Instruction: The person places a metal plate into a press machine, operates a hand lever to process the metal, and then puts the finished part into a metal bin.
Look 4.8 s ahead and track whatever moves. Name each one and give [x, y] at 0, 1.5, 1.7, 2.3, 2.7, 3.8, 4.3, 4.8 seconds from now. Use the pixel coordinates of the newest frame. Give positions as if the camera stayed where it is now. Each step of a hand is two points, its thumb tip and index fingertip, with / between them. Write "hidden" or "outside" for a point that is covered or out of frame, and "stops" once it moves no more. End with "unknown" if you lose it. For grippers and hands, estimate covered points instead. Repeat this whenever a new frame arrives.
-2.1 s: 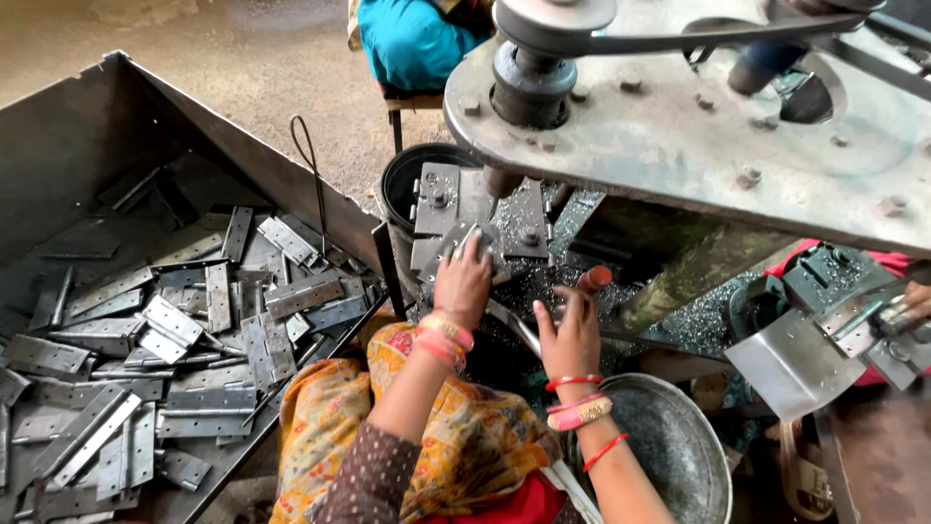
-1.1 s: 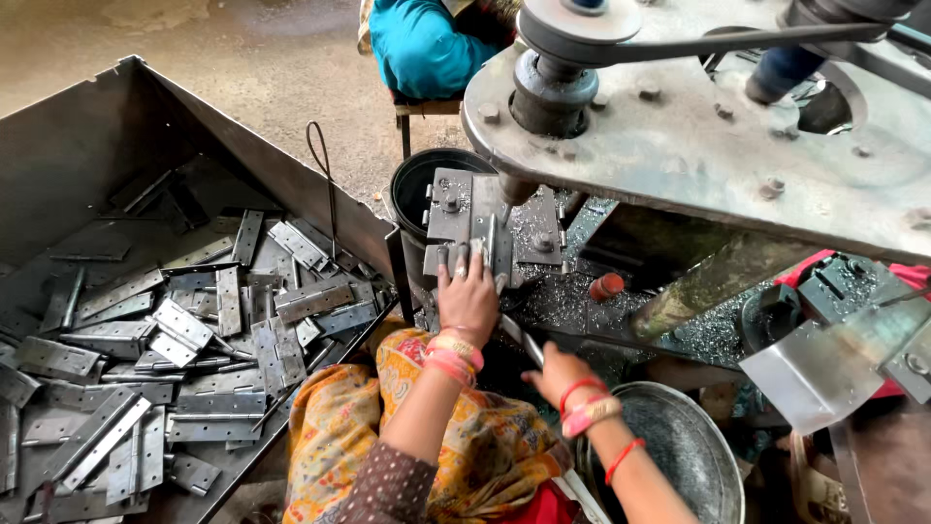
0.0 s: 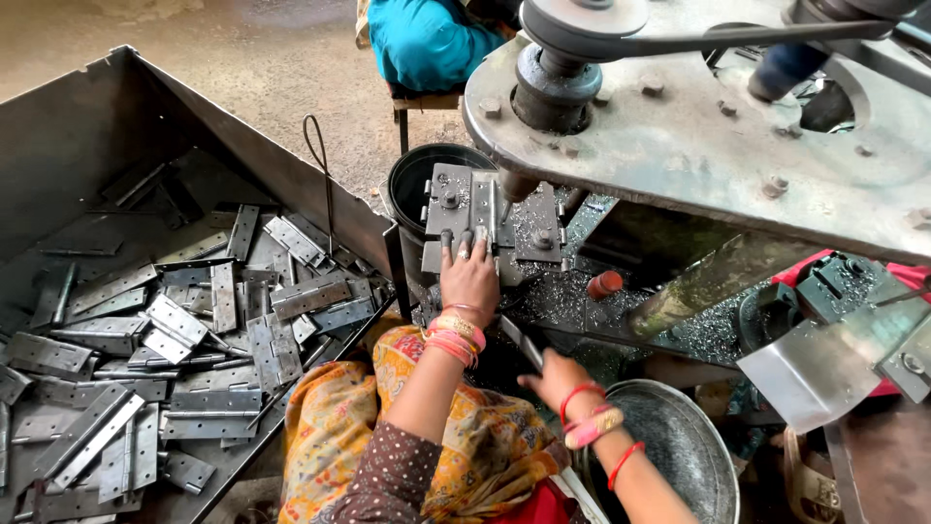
steel hinge: [487, 215] [492, 191] [492, 191] [492, 191] [489, 180] hidden hidden hidden
steel hinge: [310, 295] [316, 299] [331, 275] [481, 257] [488, 241] [492, 217] [489, 204] [489, 205]
metal hand lever: [527, 345] [536, 328] [529, 327] [527, 323] [528, 334] [530, 325] [527, 331] [528, 349]
left hand: [488, 265]/[485, 251] [325, 286]/[331, 273] [324, 294]/[315, 267] [499, 294]/[475, 270] [492, 269]/[483, 258] [492, 252]/[487, 239] [486, 249]/[483, 241] [483, 239]/[481, 234]
right hand: [520, 377]/[547, 362] [552, 333]/[567, 316] [542, 334]/[560, 315] [534, 331]/[551, 314] [527, 347]/[546, 330] [523, 358]/[552, 353] [522, 361]/[550, 353] [521, 372]/[548, 370]

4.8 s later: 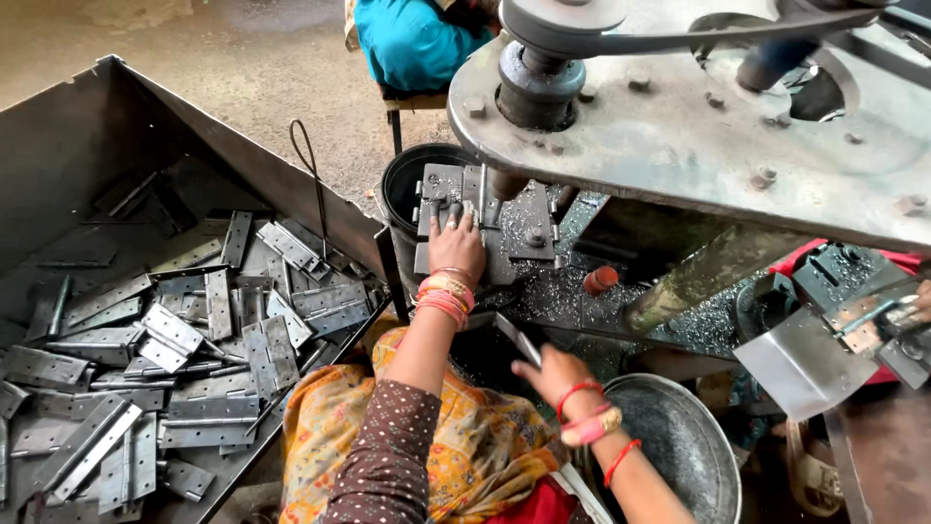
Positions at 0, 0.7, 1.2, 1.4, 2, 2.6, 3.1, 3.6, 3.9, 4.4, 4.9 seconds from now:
steel hinge: [479, 199] [493, 241] [473, 244] [481, 236] [480, 231] [482, 211] [481, 198] [488, 194] stops
steel hinge: [269, 355] [269, 355] [269, 355] [269, 355] [269, 355] [269, 355] [269, 355] [269, 355] [269, 355] [278, 348] [437, 251]
metal hand lever: [522, 342] [530, 324] [530, 324] [530, 324] [521, 328] [524, 320] [523, 328] [534, 351] [528, 324] [529, 327] [521, 326]
left hand: [473, 234]/[472, 228] [505, 248]/[490, 241] [493, 279]/[473, 255] [489, 267]/[477, 254] [479, 265]/[475, 246] [480, 254]/[476, 246] [480, 247]/[477, 233] [485, 253]/[484, 243] [350, 313]/[331, 296] [289, 357]/[280, 352] [473, 290]/[474, 282]
right hand: [516, 365]/[543, 362] [547, 291]/[578, 270] [541, 296]/[568, 281] [531, 299]/[562, 281] [520, 357]/[545, 340] [519, 352]/[545, 345] [518, 358]/[545, 345] [529, 380]/[554, 368] [545, 334]/[563, 318] [543, 332]/[561, 317] [528, 334]/[545, 318]

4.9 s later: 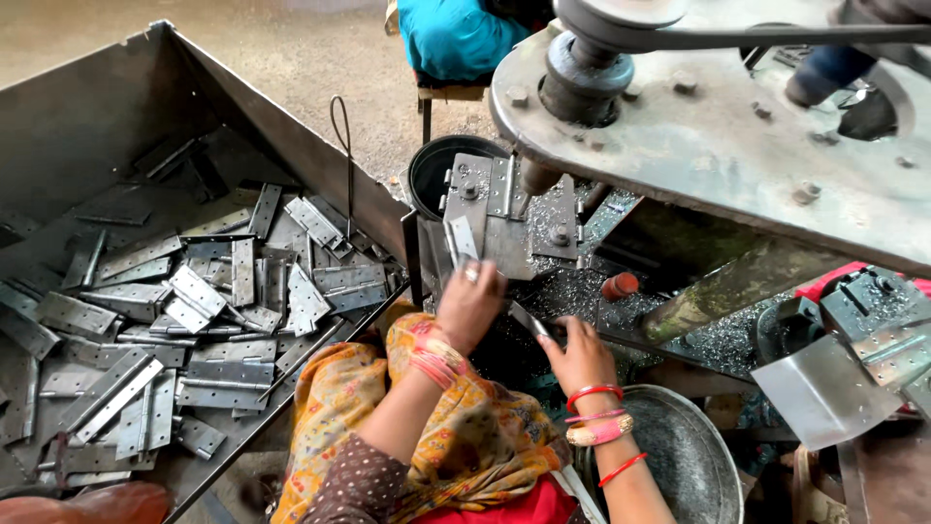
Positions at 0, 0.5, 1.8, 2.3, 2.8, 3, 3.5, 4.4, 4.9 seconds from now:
steel hinge: [461, 245] [471, 253] [503, 243] [501, 216] [504, 208] [507, 202] [507, 179] [487, 241] [505, 247]
metal hand lever: [535, 327] [540, 330] [537, 339] [533, 347] [532, 355] [536, 338] [534, 343] [547, 330] [547, 330]
left hand: [491, 287]/[492, 280] [488, 286]/[468, 258] [500, 281]/[496, 266] [503, 258]/[497, 246] [505, 251]/[499, 240] [503, 251]/[499, 242] [501, 223]/[497, 220] [515, 239]/[511, 234] [518, 276]/[498, 261]
right hand: [541, 336]/[560, 321] [535, 341]/[554, 327] [531, 371]/[556, 357] [529, 380]/[554, 371] [529, 385]/[554, 375] [526, 370]/[554, 357] [526, 375]/[552, 371] [555, 303]/[593, 287] [552, 308]/[583, 291]

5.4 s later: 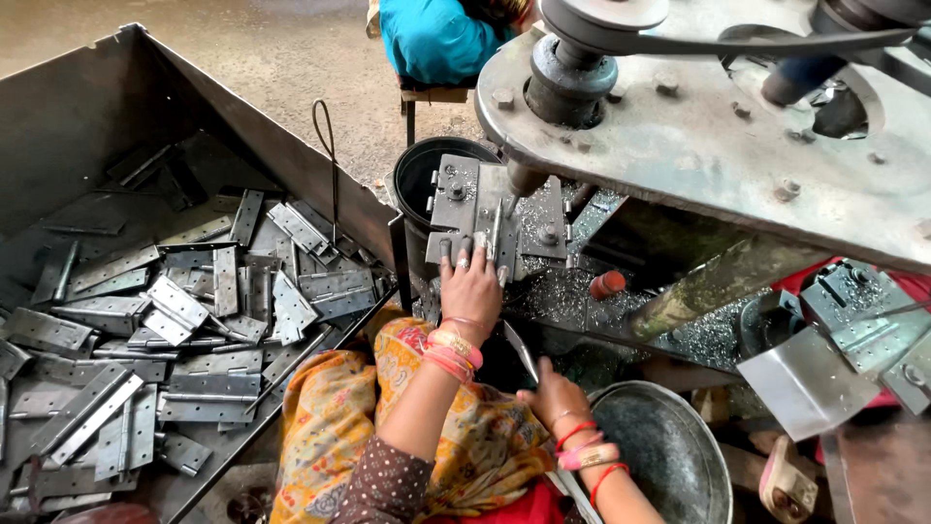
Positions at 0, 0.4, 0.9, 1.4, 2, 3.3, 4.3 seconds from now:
steel hinge: [495, 236] [492, 221] [494, 209] [493, 202] [492, 193] [503, 185] [503, 185]
steel hinge: [292, 307] [292, 307] [292, 307] [292, 307] [292, 307] [294, 293] [419, 229]
metal hand lever: [524, 354] [524, 352] [528, 335] [529, 326] [527, 332] [544, 335] [532, 334]
left hand: [495, 283]/[487, 270] [496, 249]/[486, 236] [495, 247]/[491, 236] [494, 244]/[490, 239] [488, 238]/[485, 228] [343, 292]/[303, 287] [399, 257]/[398, 240]
right hand: [519, 398]/[545, 377] [520, 384]/[544, 367] [519, 370]/[551, 361] [521, 358]/[551, 348] [520, 364]/[551, 357] [543, 360]/[574, 364] [527, 362]/[555, 360]

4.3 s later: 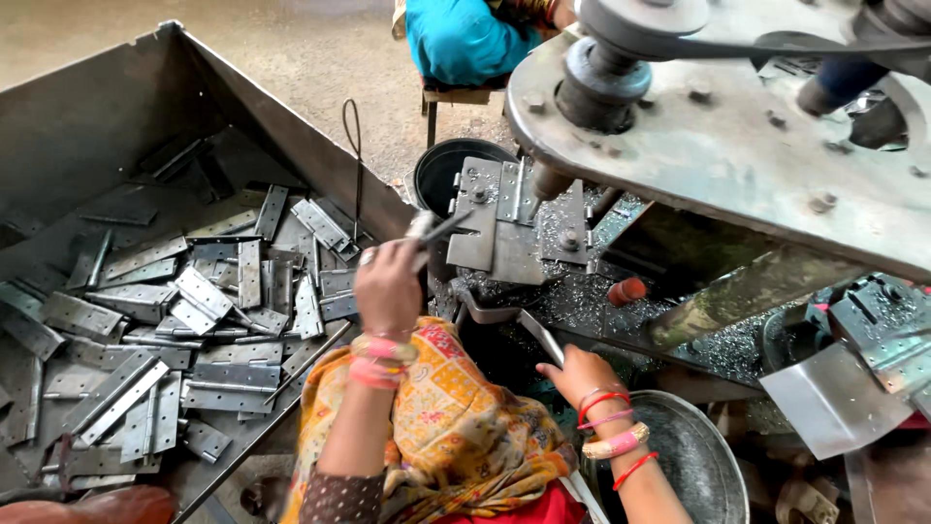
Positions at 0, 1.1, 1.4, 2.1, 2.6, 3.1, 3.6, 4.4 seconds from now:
steel hinge: [436, 233] [516, 246] [516, 245] [513, 225] [521, 217] [518, 207] [516, 194] [505, 256]
left hand: [415, 260]/[415, 243] [511, 273]/[507, 259] [511, 274]/[506, 260] [513, 259]/[503, 241] [515, 254]/[511, 245] [509, 245]/[507, 238] [507, 235]/[506, 233] [531, 248]/[531, 240]
right hand: [540, 368]/[568, 367] [534, 362]/[566, 358] [540, 366]/[569, 367] [538, 371]/[569, 369] [541, 366]/[571, 368] [541, 362]/[571, 361] [544, 354]/[569, 348] [575, 310]/[610, 293]

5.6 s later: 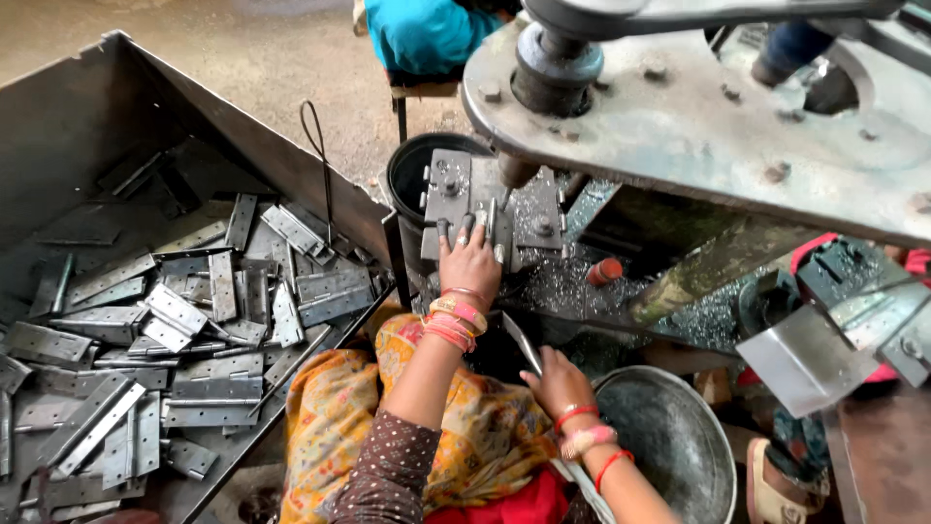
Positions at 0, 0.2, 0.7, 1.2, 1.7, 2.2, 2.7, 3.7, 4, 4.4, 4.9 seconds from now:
steel hinge: [487, 233] [489, 241] [486, 223] [486, 217] [487, 204] [484, 209] [487, 193] stops
steel hinge: hidden hidden hidden hidden hidden hidden hidden [348, 294] [351, 293] [335, 272] [481, 262]
metal hand lever: [524, 345] [528, 337] [525, 337] [524, 346] [522, 346] [520, 357] [526, 354] [542, 333] [543, 332] [533, 336] [531, 335]
left hand: [495, 258]/[486, 256] [491, 271]/[485, 258] [487, 263]/[480, 248] [488, 268]/[483, 254] [496, 261]/[491, 255] [491, 255]/[484, 247] [490, 237]/[487, 233] [336, 309]/[346, 292] [330, 305]/[339, 289] [320, 277]/[299, 260] [492, 288]/[472, 270]
right hand: [520, 379]/[543, 364] [525, 365]/[551, 350] [523, 367]/[548, 356] [522, 383]/[547, 373] [520, 385]/[544, 380] [516, 383]/[541, 377] [523, 384]/[551, 378] [547, 347]/[567, 337] [546, 346]/[567, 337] [533, 353]/[552, 343] [526, 355]/[550, 348]

